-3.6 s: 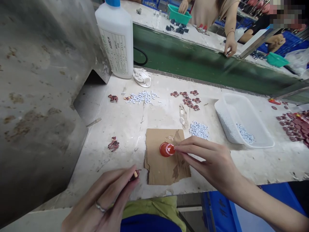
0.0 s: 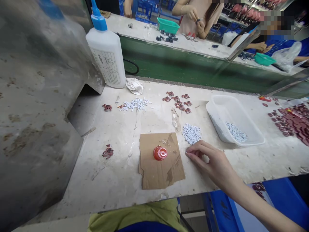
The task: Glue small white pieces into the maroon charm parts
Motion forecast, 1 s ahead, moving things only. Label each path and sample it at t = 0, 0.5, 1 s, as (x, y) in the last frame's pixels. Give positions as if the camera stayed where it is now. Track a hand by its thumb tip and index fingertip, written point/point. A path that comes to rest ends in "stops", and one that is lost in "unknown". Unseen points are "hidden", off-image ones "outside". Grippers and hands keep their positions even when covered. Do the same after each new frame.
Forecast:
small white piece: hidden (187, 151) (166, 151)
right hand: (189, 152)/(188, 155) (194, 155)/(187, 156) (172, 153)/(167, 154)

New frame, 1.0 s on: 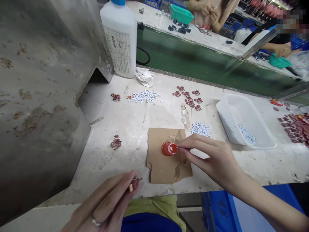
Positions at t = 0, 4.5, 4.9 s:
maroon charm part: (134, 184) (186, 83) (186, 83)

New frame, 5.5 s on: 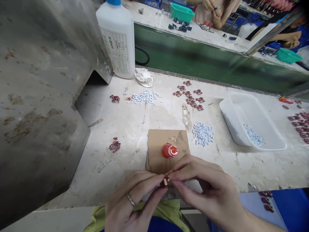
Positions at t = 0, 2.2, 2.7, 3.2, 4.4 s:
maroon charm part: (164, 182) (193, 87) stops
maroon charm part: hidden hidden hidden (145, 186) (163, 184)
small white piece: hidden hidden (196, 146) (178, 150) (167, 182)
right hand: (174, 184)/(171, 187) (201, 145)/(197, 146) (203, 151)/(196, 150) (187, 153)/(180, 154) (174, 186)/(170, 191)

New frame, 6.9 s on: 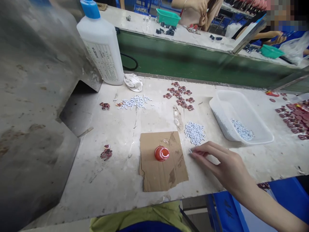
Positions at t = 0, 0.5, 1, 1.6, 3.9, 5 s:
maroon charm part: hidden hidden (141, 189) (148, 188) (150, 188) (146, 187)
small white piece: (191, 151) (187, 150) (172, 151) (170, 154) hidden hidden
small white piece: hidden hidden hidden hidden (185, 136) (176, 152)
right hand: (195, 154)/(193, 154) (194, 154)/(188, 154) (177, 153)/(173, 156) (177, 156)/(171, 158) (190, 138)/(186, 138) (181, 154)/(177, 155)

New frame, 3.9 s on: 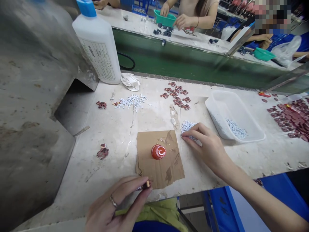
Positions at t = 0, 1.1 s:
small white piece: (182, 135) (172, 150)
right hand: (186, 136)/(182, 136) (177, 152)/(173, 152)

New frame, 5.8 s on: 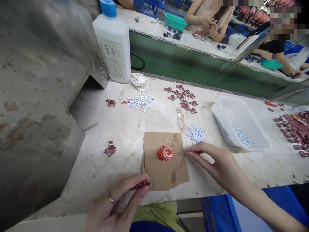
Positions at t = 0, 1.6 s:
small white piece: (186, 153) (167, 181)
right hand: (190, 151)/(188, 154) (169, 184)/(170, 189)

